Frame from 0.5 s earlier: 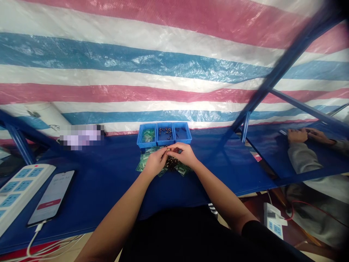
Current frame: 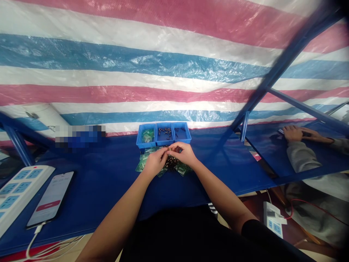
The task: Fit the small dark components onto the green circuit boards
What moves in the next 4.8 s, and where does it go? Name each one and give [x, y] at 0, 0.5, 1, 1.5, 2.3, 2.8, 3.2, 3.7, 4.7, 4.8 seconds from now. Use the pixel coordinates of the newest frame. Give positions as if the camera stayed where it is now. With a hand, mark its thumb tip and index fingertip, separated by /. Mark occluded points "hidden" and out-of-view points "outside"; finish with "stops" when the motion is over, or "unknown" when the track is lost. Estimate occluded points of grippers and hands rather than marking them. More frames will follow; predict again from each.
small dark component: [167, 149] [167, 149] [172, 144] [177, 139] hidden hidden hidden hidden hidden hidden
right hand: [169, 153]/[169, 148] [169, 153]/[168, 149] [177, 145]/[176, 143] [180, 142]/[178, 140] [175, 149]/[170, 146] [175, 150]/[171, 148] [175, 149]/[172, 149] [175, 148]/[172, 146] [176, 149]/[175, 150] [176, 149]/[175, 150]

